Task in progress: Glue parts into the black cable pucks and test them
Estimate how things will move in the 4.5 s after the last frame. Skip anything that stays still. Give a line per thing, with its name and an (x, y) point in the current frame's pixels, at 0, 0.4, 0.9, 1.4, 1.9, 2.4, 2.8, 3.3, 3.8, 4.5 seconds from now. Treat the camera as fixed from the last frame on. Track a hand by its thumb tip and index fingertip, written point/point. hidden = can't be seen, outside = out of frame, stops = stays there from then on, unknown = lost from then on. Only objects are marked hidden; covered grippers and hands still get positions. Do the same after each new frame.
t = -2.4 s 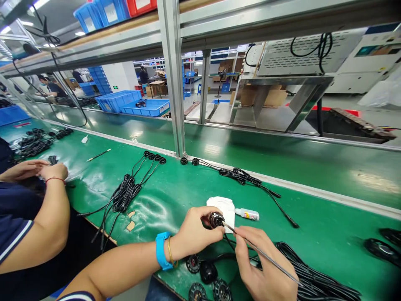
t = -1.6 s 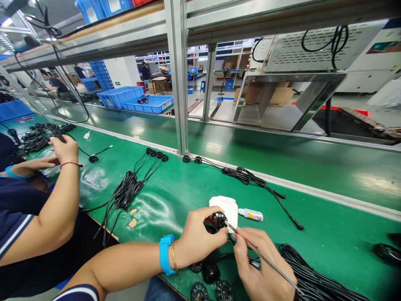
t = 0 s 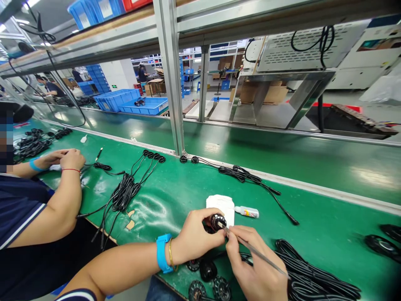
black puck with cable: (217, 222) (216, 219) (215, 218) (216, 221) (220, 219) (220, 225) (208, 233) stops
black puck with cable: (183, 159) (183, 159) (183, 159) (183, 159) (183, 159) (183, 159) (183, 159) (183, 163) (181, 169) (214, 206)
long metal tweezers: (254, 251) (264, 256) (248, 251) (276, 211) (291, 225) stops
left hand: (226, 234)/(228, 223) (225, 230)/(227, 221) (224, 231)/(226, 219) (225, 233)/(225, 219) (226, 232)/(225, 215) (226, 233)/(235, 227) (197, 184)/(196, 167) (185, 171)/(189, 166) (183, 172)/(186, 161) (219, 219)/(221, 203)
right hand: (234, 236)/(230, 234) (239, 237)/(236, 236) (233, 237)/(230, 234) (287, 221)/(294, 224) (237, 239)/(237, 247) (235, 244)/(235, 250) (227, 250)/(229, 262) (246, 225)/(246, 225) (239, 172)/(241, 171) (308, 267)/(306, 253)

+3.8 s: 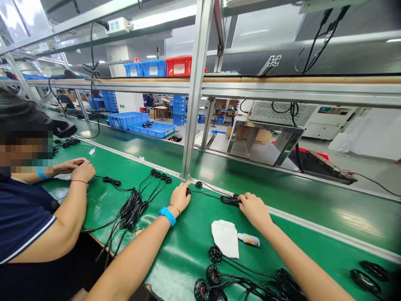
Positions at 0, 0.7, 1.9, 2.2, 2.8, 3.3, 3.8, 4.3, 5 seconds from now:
black puck with cable: (187, 191) (224, 228) (236, 236) (237, 232) (241, 242) (238, 242) (238, 242) (239, 244) (233, 241)
left hand: (189, 195)/(192, 184) (229, 241)/(229, 226) (238, 244)/(240, 230) (237, 237)/(238, 225) (239, 240)/(243, 237) (238, 240)/(242, 238) (241, 244)/(243, 240) (242, 246)/(244, 242) (239, 247)/(237, 239)
right hand: (240, 200)/(242, 200) (309, 295)/(305, 282) (245, 258)/(240, 242) (253, 252)/(250, 247) (255, 256)/(251, 253) (254, 258)/(245, 254) (251, 258)/(245, 259) (251, 255)/(244, 257) (242, 258)/(242, 259)

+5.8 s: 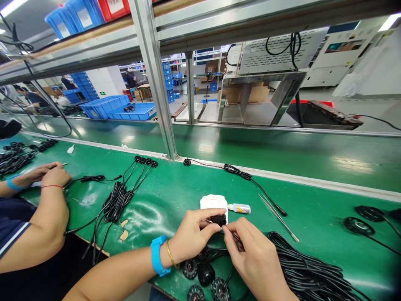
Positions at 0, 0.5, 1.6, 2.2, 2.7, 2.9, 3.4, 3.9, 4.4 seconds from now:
black puck with cable: (217, 221) (218, 216) (214, 219) (210, 218) (208, 213) (208, 212) (208, 212) (208, 212) (207, 215)
small white glue bottle: (241, 208) (241, 208) (241, 208) (252, 205) (255, 207) (259, 208) (260, 213) (261, 215) (247, 212)
left hand: (221, 228)/(228, 212) (225, 224)/(224, 205) (226, 229)/(221, 215) (221, 229)/(216, 215) (219, 220)/(212, 208) (218, 217)/(209, 206) (217, 217)/(210, 206) (217, 217)/(209, 206) (216, 221)/(211, 209)
right hand: (227, 229)/(229, 238) (230, 228)/(231, 223) (239, 216)/(237, 213) (246, 207)/(246, 204) (248, 209)/(249, 205) (252, 208)/(251, 205) (253, 215)/(250, 212) (254, 217)/(252, 213) (244, 214)/(244, 209)

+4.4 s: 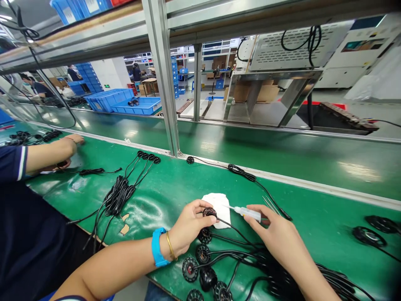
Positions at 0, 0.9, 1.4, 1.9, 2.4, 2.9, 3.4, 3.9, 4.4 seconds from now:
black puck with cable: (209, 215) (217, 220) (215, 221) (218, 216) (215, 218) (216, 222) (216, 230) (215, 227) (214, 226)
long metal tweezers: (269, 205) (269, 205) (269, 205) (269, 205) (277, 205) (263, 242) (254, 250) (269, 244) (268, 247)
left hand: (219, 221)/(213, 209) (227, 227)/(223, 213) (219, 233)/(224, 220) (225, 228)/(223, 207) (221, 233)/(225, 217) (221, 239)/(231, 225) (218, 249)/(233, 237) (220, 245)/(231, 235) (220, 244)/(229, 231)
right hand: (247, 216)/(247, 210) (233, 233)/(232, 235) (230, 235)/(231, 239) (231, 230)/(231, 236) (284, 222)/(282, 221) (243, 237)/(238, 241) (237, 244)/(229, 242) (245, 236)/(239, 237) (242, 240)/(236, 239)

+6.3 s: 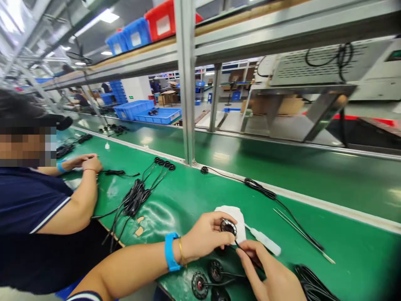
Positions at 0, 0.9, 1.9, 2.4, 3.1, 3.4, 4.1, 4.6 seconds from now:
black puck with cable: (228, 228) (233, 233) (216, 252) stops
black puck with cable: (204, 170) (204, 170) (201, 181) (202, 183) (220, 213) (222, 220) (231, 233) (237, 237)
left hand: (240, 243)/(240, 225) (243, 251)/(246, 234) (204, 184)/(206, 180) (207, 189)/(206, 182) (230, 220)/(232, 206) (231, 228)/(232, 210) (230, 238)/(239, 222) (234, 253)/(238, 229)
right hand: (244, 255)/(244, 250) (250, 256)/(251, 265) (269, 229)/(268, 233) (267, 192)/(264, 191) outside unknown

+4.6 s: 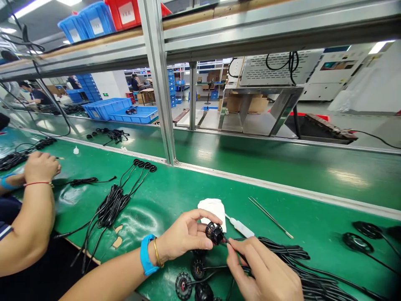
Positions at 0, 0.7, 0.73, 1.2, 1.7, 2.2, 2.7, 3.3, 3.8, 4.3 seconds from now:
left hand: (214, 247)/(217, 223) (219, 244)/(222, 224) (219, 242)/(222, 224) (216, 238)/(220, 225) (214, 241)/(224, 221) (218, 232)/(221, 216) (221, 239)/(222, 220) (218, 235)/(218, 216) (219, 242)/(212, 223) (218, 240)/(214, 222)
right hand: (231, 249)/(230, 247) (229, 245)/(226, 246) (229, 245)/(225, 245) (220, 244)/(218, 239) (222, 244)/(224, 254) (221, 242)/(222, 241) (225, 243)/(226, 252) (228, 242)/(225, 239) (224, 245)/(223, 249) (230, 234)/(231, 233)

